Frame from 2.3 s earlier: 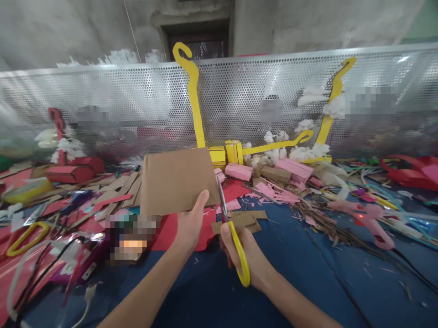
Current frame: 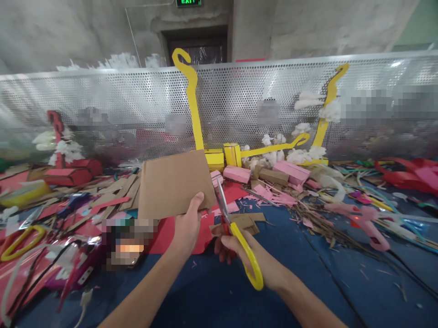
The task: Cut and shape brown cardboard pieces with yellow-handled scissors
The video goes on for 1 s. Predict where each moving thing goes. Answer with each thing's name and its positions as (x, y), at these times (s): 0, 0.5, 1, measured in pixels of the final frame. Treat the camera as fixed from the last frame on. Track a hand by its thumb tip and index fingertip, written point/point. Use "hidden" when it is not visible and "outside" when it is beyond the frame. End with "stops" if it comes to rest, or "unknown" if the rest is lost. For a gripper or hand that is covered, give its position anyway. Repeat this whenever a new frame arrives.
yellow and red handled scissors: (231, 226) (219, 226) (217, 227)
right hand: (219, 236)/(215, 239) (214, 250)/(210, 260) (214, 249)/(212, 251)

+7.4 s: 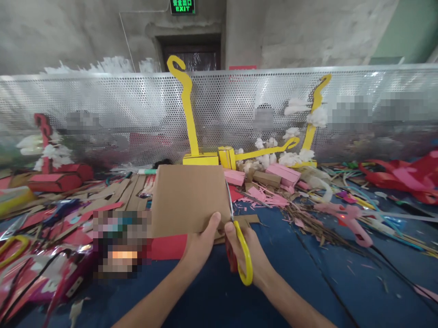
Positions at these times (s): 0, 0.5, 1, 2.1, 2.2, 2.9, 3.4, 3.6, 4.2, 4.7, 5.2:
brown cardboard sheet: (191, 199) (196, 197) (201, 196) (220, 194) (221, 192) (201, 187) (197, 187) stops
yellow and red handled scissors: (235, 223) (239, 220) (251, 205) (267, 203) (271, 199) (253, 209) (247, 217) (243, 222) (245, 225) stops
right hand: (227, 222)/(231, 255) (229, 218)/(234, 244) (245, 214)/(253, 210) (249, 208)/(258, 206) (251, 204)/(259, 205) (252, 220)/(243, 219) (251, 233)/(241, 231) (249, 239)/(234, 238) (252, 254)/(235, 240) (247, 253)/(237, 241) (243, 247)/(238, 242)

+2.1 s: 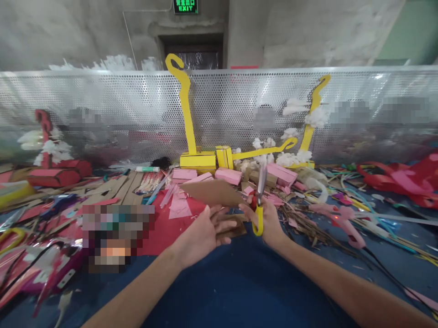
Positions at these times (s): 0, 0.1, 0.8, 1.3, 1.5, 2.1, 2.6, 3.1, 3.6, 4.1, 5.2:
brown cardboard sheet: (213, 192) (214, 190) (193, 185) (190, 184) (189, 184) (190, 185) (189, 186) (188, 186) (193, 187) (195, 190) (195, 190)
yellow and red handled scissors: (259, 201) (263, 198) (244, 207) (238, 215) (234, 220) (235, 223) (236, 223) (238, 221) (238, 222) (241, 223) (244, 223)
left hand: (214, 207)/(226, 208) (225, 217)/(231, 215) (205, 199)/(201, 197) (200, 195)/(194, 187) (200, 195)/(194, 188) (201, 197)/(197, 188) (203, 198)/(200, 190) (203, 197)/(200, 190) (204, 198)/(201, 194) (208, 202)/(205, 196) (208, 203)/(202, 191)
right hand: (240, 206)/(250, 205) (243, 202)/(251, 204) (243, 218)/(234, 218) (240, 231)/(232, 229) (238, 236)/(224, 236) (239, 251)/(226, 238) (236, 250)/(227, 239) (231, 244)/(228, 240) (243, 235)/(230, 244) (240, 231)/(232, 244) (241, 228)/(237, 233)

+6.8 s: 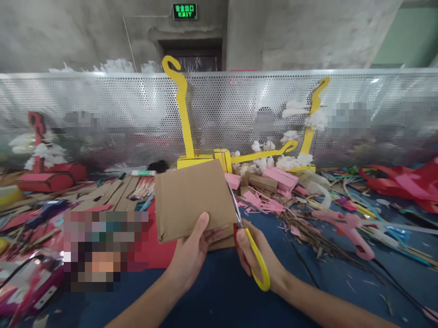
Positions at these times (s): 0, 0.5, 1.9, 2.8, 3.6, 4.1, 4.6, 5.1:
brown cardboard sheet: (195, 200) (203, 205) (212, 209) (215, 213) (209, 208) (215, 221) (216, 248) (203, 195)
yellow and red handled scissors: (243, 228) (249, 227) (254, 221) (258, 216) (256, 212) (268, 204) (250, 213) (251, 212)
left hand: (211, 214)/(207, 203) (217, 219)/(217, 207) (223, 226)/(227, 222) (228, 231)/(227, 227) (204, 218)/(203, 217) (226, 244)/(216, 217) unknown
right hand: (236, 230)/(233, 238) (240, 227)/(238, 244) (251, 219)/(246, 257) (255, 213)/(248, 252) (248, 213)/(252, 212) (250, 210)/(253, 210) (240, 226)/(242, 232) (250, 215)/(241, 224)

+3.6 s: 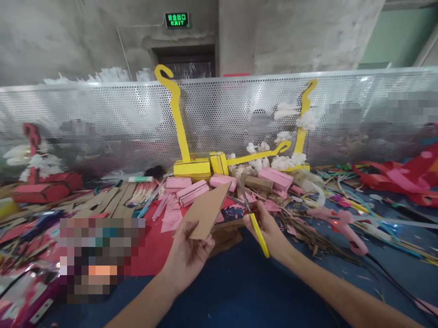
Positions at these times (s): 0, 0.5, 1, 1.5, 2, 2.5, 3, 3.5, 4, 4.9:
brown cardboard sheet: (205, 211) (210, 224) (212, 252) (199, 199) (194, 201) (197, 203) (201, 202) (196, 200) (197, 202) (202, 204)
yellow and red handled scissors: (250, 213) (262, 205) (245, 214) (246, 213) (233, 221) (230, 222) (236, 219) (230, 216) (230, 220) (240, 215)
left hand: (201, 222)/(199, 221) (222, 246)/(212, 220) unknown
right hand: (243, 215)/(247, 214) (245, 211)/(248, 211) (235, 228)/(237, 234) (245, 216)/(236, 226) (235, 236)/(228, 244) (229, 243)/(219, 233) (231, 239)/(234, 239) (236, 234)/(224, 232) (234, 236)/(223, 240) (234, 237)/(235, 225)

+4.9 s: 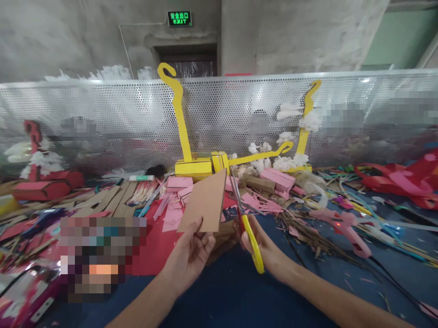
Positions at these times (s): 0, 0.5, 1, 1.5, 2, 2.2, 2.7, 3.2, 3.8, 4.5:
brown cardboard sheet: (205, 204) (206, 207) (207, 208) (203, 201) (185, 191) (183, 190) (183, 191) (186, 192) (184, 191) (179, 194)
yellow and red handled scissors: (243, 216) (239, 212) (240, 214) (251, 204) (248, 206) (251, 204) (249, 206) (249, 207) (257, 205) (248, 218)
left hand: (201, 223)/(200, 220) (208, 225)/(208, 218) (211, 227)/(212, 222) (208, 220)/(202, 208) (184, 205)/(180, 194) (183, 205)/(181, 195) (184, 206)/(182, 196) (186, 207)/(183, 197) (183, 206)/(183, 197) (178, 210)/(178, 197)
right hand: (237, 238)/(238, 225) (240, 231)/(234, 222) (238, 232)/(236, 229) (244, 217)/(249, 213) (247, 221)/(252, 205) (251, 217)/(257, 202) (252, 220)/(256, 205) (249, 221)/(255, 207) (251, 215)/(265, 215) (247, 231)/(253, 214)

